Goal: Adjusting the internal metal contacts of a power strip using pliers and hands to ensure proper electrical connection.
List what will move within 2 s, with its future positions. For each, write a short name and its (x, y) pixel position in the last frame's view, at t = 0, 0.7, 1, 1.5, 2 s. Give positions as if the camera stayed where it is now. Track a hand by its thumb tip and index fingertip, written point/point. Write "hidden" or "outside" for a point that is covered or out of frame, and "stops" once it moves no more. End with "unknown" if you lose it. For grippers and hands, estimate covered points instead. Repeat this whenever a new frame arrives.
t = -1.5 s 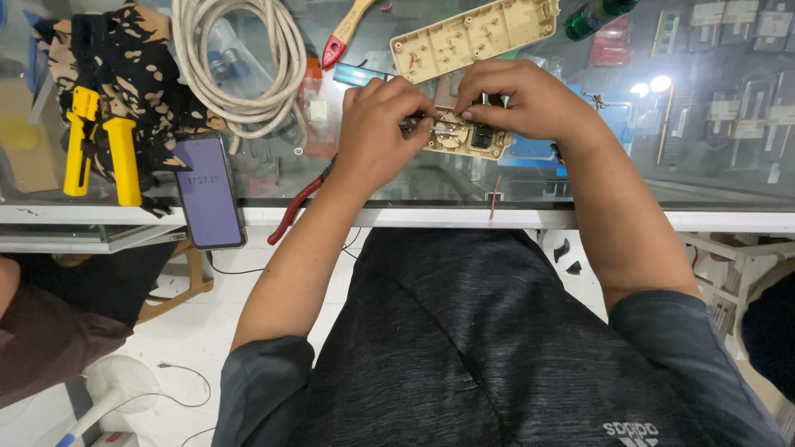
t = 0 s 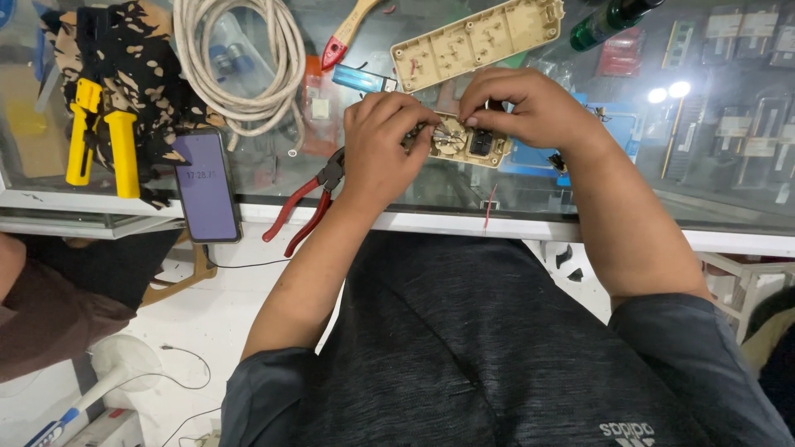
thin metal contact strip: (446, 127) (449, 131) (447, 131) (449, 129) (409, 126)
left hand: (429, 127)/(435, 125) (434, 125)/(435, 128) (430, 123)/(431, 123) (423, 131)/(435, 126) (354, 124)/(370, 107)

